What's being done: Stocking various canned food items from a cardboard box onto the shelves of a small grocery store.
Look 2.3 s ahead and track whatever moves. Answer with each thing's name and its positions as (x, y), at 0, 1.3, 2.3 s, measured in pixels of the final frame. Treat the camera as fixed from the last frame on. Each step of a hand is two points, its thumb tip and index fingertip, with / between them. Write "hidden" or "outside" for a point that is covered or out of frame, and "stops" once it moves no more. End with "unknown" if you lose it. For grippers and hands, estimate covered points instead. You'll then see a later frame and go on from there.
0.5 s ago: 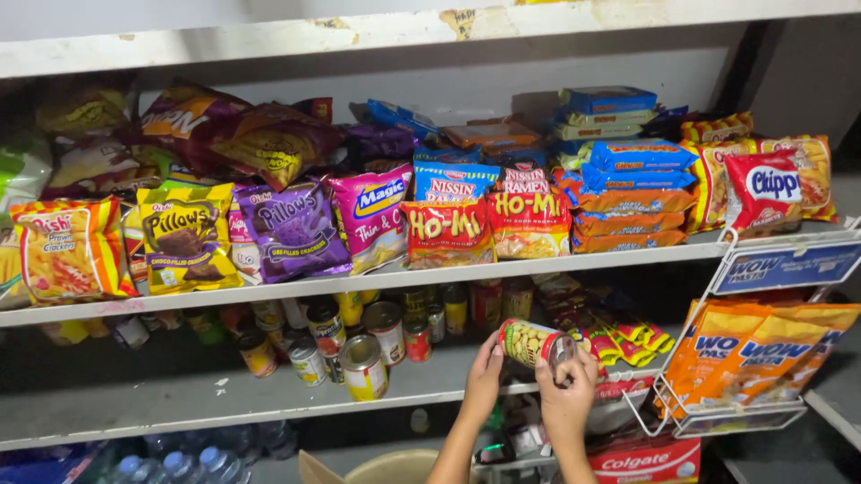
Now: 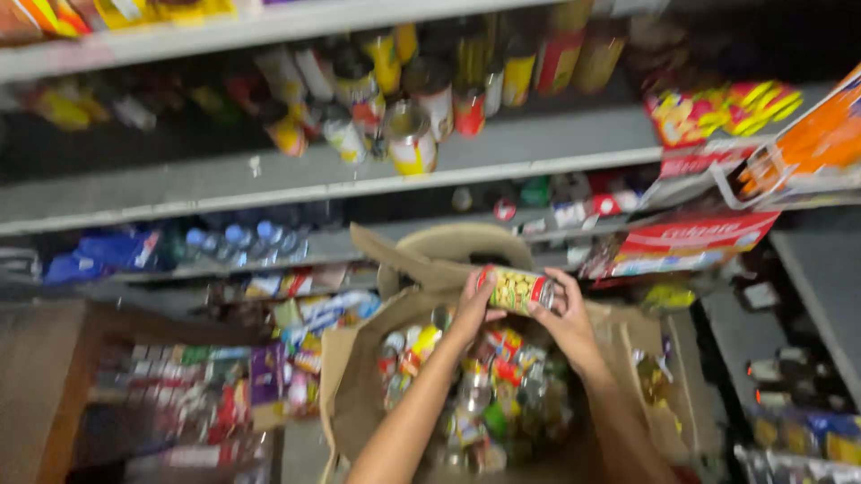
red and green can with pale beans pictured on the label: (522, 292) (438, 362) hidden
left hand: (491, 277)/(493, 269) (432, 359)/(432, 344) (467, 202)/(465, 173)
right hand: (532, 305)/(548, 271) (448, 368)/(441, 354) (477, 206)/(480, 177)

